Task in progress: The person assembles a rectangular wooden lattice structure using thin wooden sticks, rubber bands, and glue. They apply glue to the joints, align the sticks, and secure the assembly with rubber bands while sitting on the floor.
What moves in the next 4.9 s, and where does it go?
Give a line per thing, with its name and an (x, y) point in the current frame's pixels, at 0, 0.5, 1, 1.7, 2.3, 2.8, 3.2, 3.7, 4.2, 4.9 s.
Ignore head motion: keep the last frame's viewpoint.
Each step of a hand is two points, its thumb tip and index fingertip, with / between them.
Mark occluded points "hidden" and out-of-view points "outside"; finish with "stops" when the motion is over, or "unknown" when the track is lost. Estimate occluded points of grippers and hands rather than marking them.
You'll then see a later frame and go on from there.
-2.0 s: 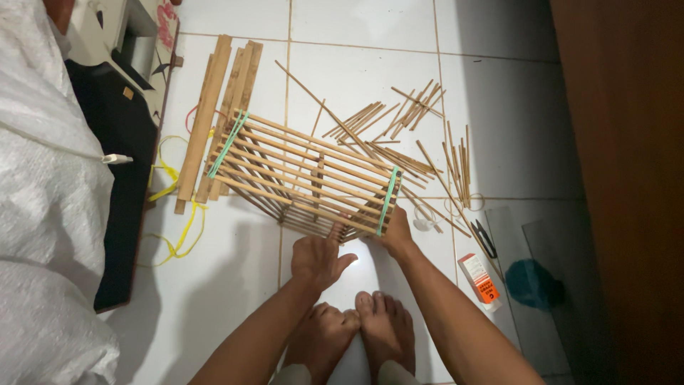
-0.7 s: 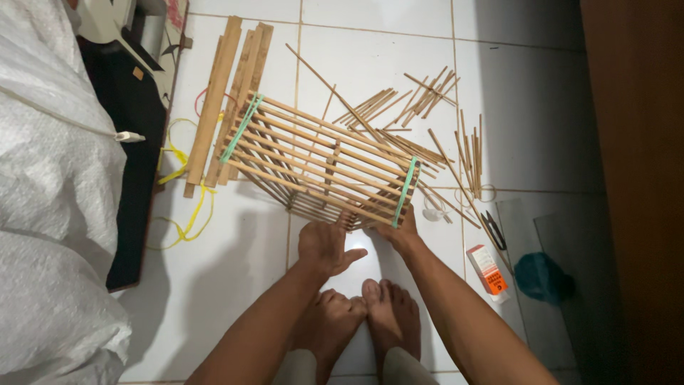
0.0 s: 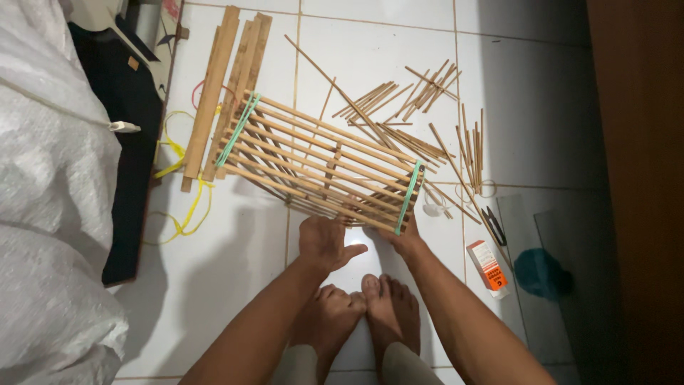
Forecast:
wooden lattice frame with green rubber bands: (320, 164) (320, 159) (321, 160) (330, 158) (389, 135) (397, 163) (364, 141) (298, 127) (259, 128) (319, 113)
pile of loose thin wooden sticks: (401, 119) (401, 119) (401, 119) (401, 119) (401, 119) (401, 119) (401, 119) (401, 119) (401, 119) (424, 105)
left hand: (366, 250)/(339, 219) (341, 248)/(338, 208) (341, 251)/(338, 208) (340, 251)/(338, 208) (285, 204)/(230, 178) (327, 230)/(304, 200) (347, 241)/(305, 217) (328, 239)/(273, 227) (295, 218)/(243, 217) (349, 202)/(298, 193)
right hand: (372, 214)/(375, 197) (360, 224)/(368, 211) (358, 223)/(365, 206) (349, 236)/(358, 218) (340, 209)/(339, 183) (350, 205)/(349, 210) (349, 200)/(357, 191) (315, 189)/(313, 169) (299, 167)/(292, 143) (386, 139)/(387, 119)

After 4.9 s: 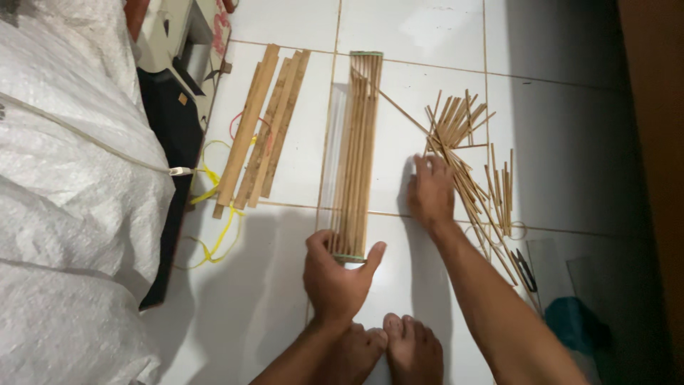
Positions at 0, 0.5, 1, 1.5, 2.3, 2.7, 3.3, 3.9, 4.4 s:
wooden lattice frame with green rubber bands: (357, 158) (388, 160) (384, 162) (382, 160) (385, 162) stops
left hand: (382, 247)/(332, 234) (368, 242)/(360, 229) (358, 259)/(344, 262) (360, 259)/(345, 255) (361, 259)/(344, 254) (361, 261)/(343, 256) (359, 261)/(342, 258) (363, 262)/(342, 250) (362, 264)/(340, 260)
right hand: (415, 179)/(417, 158) (384, 251)/(381, 240) (386, 261)/(390, 257) (388, 260)/(389, 251) (388, 252)/(387, 248) (386, 251)/(386, 245) (383, 256)/(387, 249) (384, 246)/(385, 243) (390, 262)/(392, 255)

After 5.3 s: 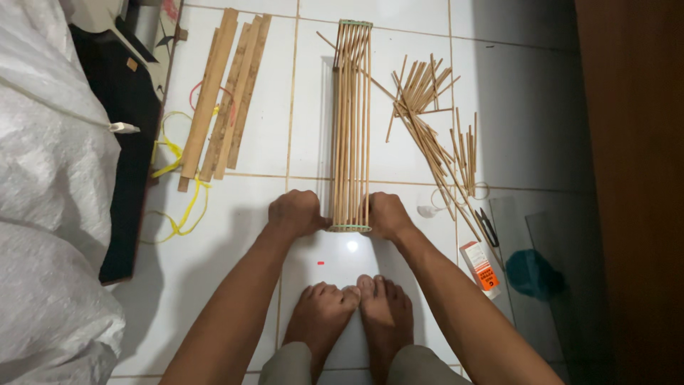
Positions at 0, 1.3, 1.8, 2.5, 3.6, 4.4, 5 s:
wooden lattice frame with green rubber bands: (352, 127) (353, 131) (352, 126) (351, 128) (352, 128) (351, 127) (374, 126)
left hand: (330, 225)/(310, 212) (331, 227)/(306, 232) (329, 226)/(307, 234) (327, 227)/(304, 235) (323, 210)/(319, 210) (331, 203)/(327, 204) (362, 201)/(358, 201)
right hand: (361, 219)/(366, 212) (364, 221)/(367, 219) (355, 217)/(365, 211) (365, 217)/(367, 214) (354, 213)/(363, 212) (351, 170)/(353, 162) (402, 163)/(395, 156)

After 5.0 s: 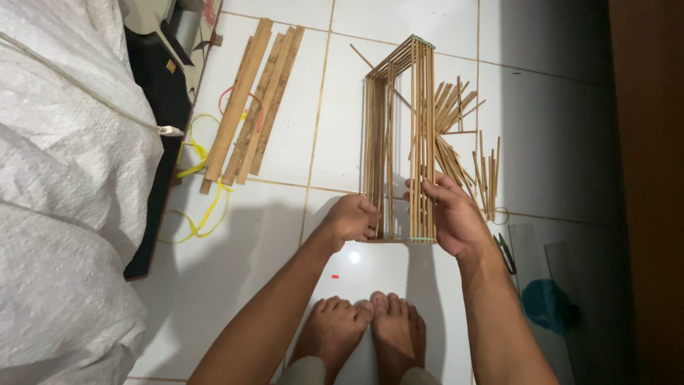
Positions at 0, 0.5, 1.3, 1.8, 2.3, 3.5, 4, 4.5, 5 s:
wooden lattice frame with green rubber bands: (400, 143) (400, 140) (384, 135) (384, 138) (373, 123) (351, 150) (373, 144) stops
left hand: (380, 216)/(375, 215) (392, 225)/(380, 223) (366, 212)/(367, 209) (371, 216)/(372, 213) (377, 202)/(381, 198) (351, 197)/(339, 191) (359, 223)/(347, 177) (355, 243)/(344, 191) (357, 224)/(338, 190)
right hand: (427, 182)/(419, 174) (416, 179)/(409, 172) (413, 171)/(398, 170) (381, 213)/(381, 212) (394, 200)/(390, 191) (378, 218)/(383, 186) (405, 200)/(395, 196) (384, 242)/(384, 241) (381, 240)/(385, 236)

